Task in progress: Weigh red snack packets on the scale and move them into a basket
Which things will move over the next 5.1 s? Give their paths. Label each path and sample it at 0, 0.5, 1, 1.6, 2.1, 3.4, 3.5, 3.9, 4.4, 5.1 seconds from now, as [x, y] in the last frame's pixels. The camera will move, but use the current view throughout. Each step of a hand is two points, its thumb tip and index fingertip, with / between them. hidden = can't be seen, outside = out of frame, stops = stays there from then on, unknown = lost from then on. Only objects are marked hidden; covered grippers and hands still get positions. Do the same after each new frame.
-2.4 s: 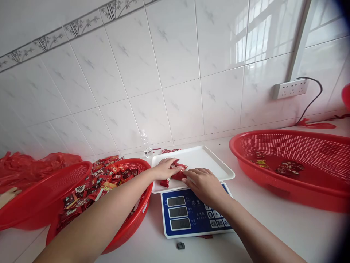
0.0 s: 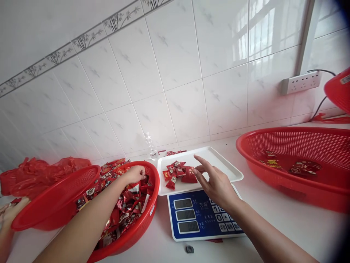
bunch of dark red snack packets: [183, 173] [183, 173] [183, 173] [183, 173] [183, 173] [170, 171] [171, 169] [176, 169] [181, 159] [269, 156]
small red snack packet: [143, 178] [155, 167] [183, 167] [179, 164] [179, 164] hidden hidden hidden hidden hidden
left hand: [144, 178]/[143, 177] [158, 160]/[155, 161] [187, 168]/[185, 165] [176, 168]/[175, 153] [167, 213]/[168, 199] [177, 208]/[181, 198] [178, 208]/[182, 199] [179, 208]/[185, 200] stops
right hand: [196, 171]/[193, 157] [195, 171]/[191, 161] [192, 179]/[187, 172] [191, 179]/[188, 177] [172, 199]/[167, 185] [167, 185]/[164, 168] [167, 182]/[165, 170] [171, 162]/[175, 165] [178, 149]/[181, 154] [252, 136]/[265, 150]

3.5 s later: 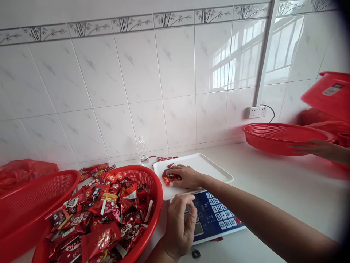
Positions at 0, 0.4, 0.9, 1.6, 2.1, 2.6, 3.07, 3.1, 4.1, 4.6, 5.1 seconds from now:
bunch of dark red snack packets: [173, 172] [178, 171] [184, 162] [249, 161] hidden hidden hidden hidden hidden hidden hidden
left hand: [192, 208]/[195, 199] [193, 208]/[197, 200] [192, 206]/[198, 200] [192, 206]/[198, 201] [192, 206]/[197, 201] [194, 207]/[199, 203] [194, 206]/[199, 203] [194, 206]/[199, 203] [196, 208]/[202, 208] [197, 208]/[202, 208] [199, 208]/[203, 208]
right hand: [170, 185]/[165, 173] [173, 165]/[175, 168] [181, 152]/[182, 158] [238, 145]/[246, 157] [169, 180]/[167, 166] [168, 176]/[164, 175] [163, 178]/[162, 174] [164, 178]/[162, 174] unknown

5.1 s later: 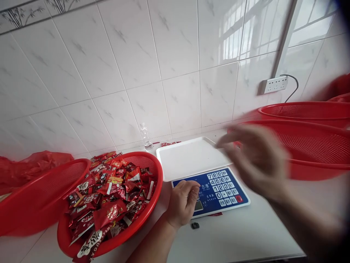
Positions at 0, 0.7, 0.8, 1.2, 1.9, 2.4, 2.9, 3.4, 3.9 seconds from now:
handful of red snack packets: hidden hidden hidden hidden hidden hidden hidden [166, 156] [182, 163]
left hand: [198, 189]/[203, 189] [148, 164]/[151, 167] [148, 167]/[151, 168] unknown
right hand: [209, 151]/[203, 134] [191, 168]/[186, 164] [191, 169]/[186, 164] [191, 169]/[186, 165] [191, 169]/[186, 165] [191, 169]/[185, 165] [190, 171]/[185, 166] [191, 170]/[185, 166] [193, 165]/[189, 162]

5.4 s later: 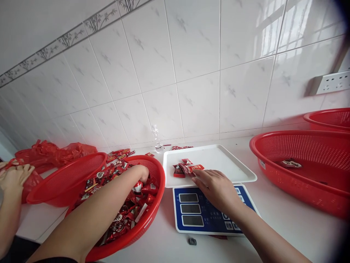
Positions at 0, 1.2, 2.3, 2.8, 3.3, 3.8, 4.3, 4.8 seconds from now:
handful of red snack packets: [186, 169] [186, 169] [186, 169] [186, 169] [186, 169] [186, 169] [193, 168] [197, 170]
left hand: [143, 186]/[145, 183] [143, 180]/[147, 181] [149, 186]/[151, 179] [139, 178]/[150, 173] [149, 168]/[150, 168] [181, 161]/[186, 158] [197, 178]/[192, 156] [207, 173]/[205, 164]
right hand: [196, 177]/[194, 175] [196, 177]/[193, 175] [196, 178]/[193, 175] [196, 178]/[194, 176] [196, 178]/[194, 176] [204, 167]/[200, 166] [205, 170]/[199, 169] [216, 163]/[205, 160]

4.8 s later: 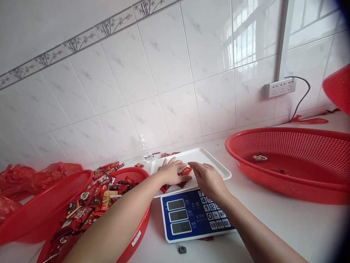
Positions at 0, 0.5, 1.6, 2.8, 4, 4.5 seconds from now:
handful of red snack packets: [182, 176] [171, 177] [182, 176] [176, 175] [174, 175] [173, 174]
left hand: [190, 177]/[189, 169] [160, 189]/[166, 165] [187, 171]/[183, 170] [183, 173]/[179, 162] [176, 177]/[178, 161] [176, 181]/[178, 164]
right hand: [196, 168]/[188, 165] [190, 173]/[186, 170] stops

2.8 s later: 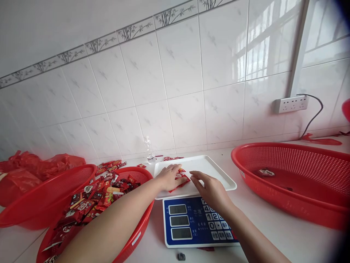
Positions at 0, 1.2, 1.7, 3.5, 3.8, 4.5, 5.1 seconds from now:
left hand: [188, 178]/[183, 166] [180, 181]/[183, 166] [180, 185]/[183, 168] [164, 185]/[172, 167] unknown
right hand: [193, 177]/[189, 173] [193, 178]/[188, 175] [192, 178]/[188, 175] [187, 185]/[185, 184] stops

